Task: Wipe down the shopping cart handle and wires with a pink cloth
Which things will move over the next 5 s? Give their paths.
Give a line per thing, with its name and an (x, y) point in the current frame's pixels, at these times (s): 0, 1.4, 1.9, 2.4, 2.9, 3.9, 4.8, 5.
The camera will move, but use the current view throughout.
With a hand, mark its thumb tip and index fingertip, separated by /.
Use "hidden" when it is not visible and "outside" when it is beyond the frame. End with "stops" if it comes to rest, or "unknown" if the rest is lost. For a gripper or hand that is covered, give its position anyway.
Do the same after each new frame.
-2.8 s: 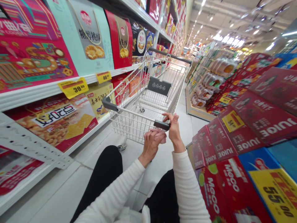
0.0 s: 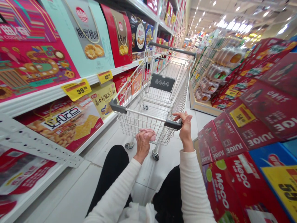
pink cloth: (148, 134) (137, 128) (131, 126) (119, 116) (123, 118) (126, 128) (122, 126) (128, 127)
left hand: (149, 134)/(152, 132) (137, 129)/(141, 127) (132, 125)/(135, 123) (122, 118)/(122, 116) (125, 120)/(125, 117) (130, 132)/(126, 125) (126, 129)/(121, 123) (131, 131)/(126, 124)
right hand: (192, 117)/(171, 116) (198, 119)/(176, 117) (199, 120)/(177, 118) (159, 123)/(159, 120) (159, 126)/(159, 120) (160, 127)/(160, 120) (157, 141)/(158, 130) (159, 143)/(160, 133)

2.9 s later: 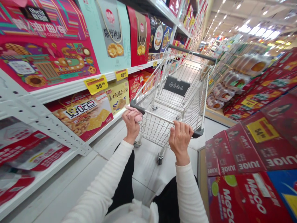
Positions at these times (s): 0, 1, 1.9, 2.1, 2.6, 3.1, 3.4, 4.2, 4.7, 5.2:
pink cloth: (135, 115) (137, 125) (133, 123) (138, 125) (139, 124) (141, 125) (142, 124) (141, 127) (138, 122) (147, 125)
left hand: (137, 118)/(138, 115) (140, 129)/(137, 122) (137, 127)/(132, 120) (141, 129)/(137, 121) (140, 130)/(137, 123) (141, 127)/(135, 124) (142, 125)/(137, 119) (142, 133)/(141, 123) (140, 129)/(139, 118) (146, 132)/(147, 121)
right hand: (172, 128)/(172, 122) (172, 129)/(173, 122) (166, 143)/(169, 133) (167, 145)/(170, 136) (169, 146)/(171, 137) (168, 146)/(170, 137) (168, 146)/(171, 137) (168, 146)/(171, 136) (167, 146)/(170, 136) (164, 148)/(166, 137)

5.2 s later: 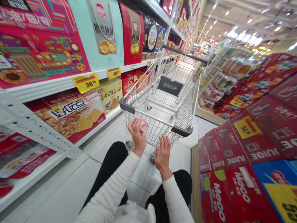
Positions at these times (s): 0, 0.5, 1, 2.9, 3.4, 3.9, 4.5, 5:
pink cloth: (141, 125) (134, 124) (138, 128) hidden (132, 134) (144, 139) (144, 138) (155, 146)
left hand: (139, 132)/(141, 121) (134, 131)/(134, 120) (138, 133)/(140, 124) unknown
right hand: (158, 148)/(160, 136) (161, 151)/(162, 140) (170, 148)/(170, 139) (166, 149)/(165, 139) (164, 149)/(164, 139) (164, 148)/(163, 139) (162, 149)/(161, 139) (163, 150)/(158, 141)

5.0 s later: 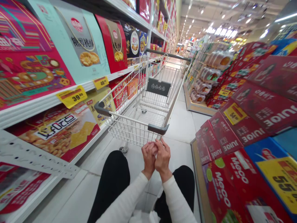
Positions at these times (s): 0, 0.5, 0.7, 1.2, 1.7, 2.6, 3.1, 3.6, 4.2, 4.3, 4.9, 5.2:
metal wire shopping cart: (146, 105) (146, 103) (145, 103) (144, 102) (144, 101) (150, 102) (154, 103) (156, 105) (161, 109) (161, 109) (162, 110) (165, 110)
pink cloth: (152, 148) (151, 145) (139, 138) (157, 137) (145, 126) (151, 124) (143, 123) (136, 121) (129, 123) (132, 124) (127, 123) (141, 127)
left hand: (151, 149)/(150, 145) (148, 150)/(150, 141) (140, 143)/(139, 135) (155, 140)/(158, 135) (146, 128)/(147, 123) (149, 126)/(155, 121) (139, 126)/(146, 119) (134, 125)/(140, 117) (123, 128)/(131, 117) (128, 131)/(137, 120) (126, 124)/(128, 117) (139, 131)/(142, 122)
right hand: (160, 151)/(154, 143) (163, 151)/(156, 142) (162, 151)/(156, 142) (162, 152)/(162, 141) (175, 154)/(172, 142) (163, 128)/(158, 127) (171, 128)/(165, 128) (175, 129)/(170, 129) (188, 130)/(183, 131) (186, 130)/(182, 132) (176, 130)/(174, 134) (183, 130)/(180, 133)

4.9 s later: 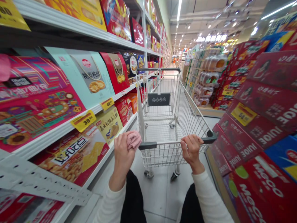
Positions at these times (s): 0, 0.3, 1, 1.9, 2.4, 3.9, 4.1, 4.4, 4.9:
metal wire shopping cart: (165, 123) (168, 122) (166, 125) (164, 124) (164, 121) (169, 119) stops
pink cloth: (134, 140) (147, 143) (141, 155) (132, 156) (137, 154) hidden (157, 168) (155, 153) (160, 142)
left hand: (133, 141)/(134, 134) (146, 147)/(147, 138) (145, 155)/(143, 155) (135, 158)/(134, 155) (140, 156)/(135, 154) unknown
right hand: (183, 141)/(182, 145) (190, 140)/(188, 143) (178, 147)/(178, 145) (167, 149)/(164, 142) (167, 147)/(167, 143) (176, 144)/(176, 142) (177, 144)/(177, 141) (175, 143)/(177, 142) (182, 140)/(182, 142)

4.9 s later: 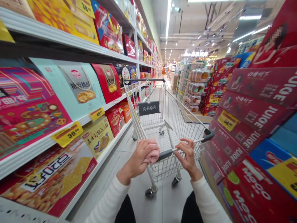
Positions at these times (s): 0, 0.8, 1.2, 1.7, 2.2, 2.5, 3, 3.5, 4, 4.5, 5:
metal wire shopping cart: (163, 129) (162, 128) (164, 128) (165, 128) (167, 126) (167, 125) (166, 125) (164, 127) (160, 129) (154, 127) (154, 128)
pink cloth: (152, 154) (160, 148) (171, 152) (163, 142) (164, 135) (171, 139) (167, 133) (179, 135) (182, 136) (185, 153) (192, 159)
left hand: (152, 158)/(159, 150) (164, 151)/(164, 140) (175, 153)/(176, 146) (162, 146)/(168, 137) (167, 134)/(162, 127) (178, 149)/(174, 136) (175, 140)/(169, 135) (184, 143)/(176, 136) (188, 142)/(181, 136) (183, 158)/(190, 159) (187, 159)/(196, 156)
right hand: (175, 151)/(175, 152) (191, 142)/(193, 152) (194, 141)/(191, 144) (178, 151)/(181, 159) (186, 147)/(187, 156) (188, 148)/(188, 156) (196, 147)/(195, 156) (206, 146)/(205, 156) (213, 144)/(206, 150) (222, 152)/(205, 151) (215, 152)/(203, 152)

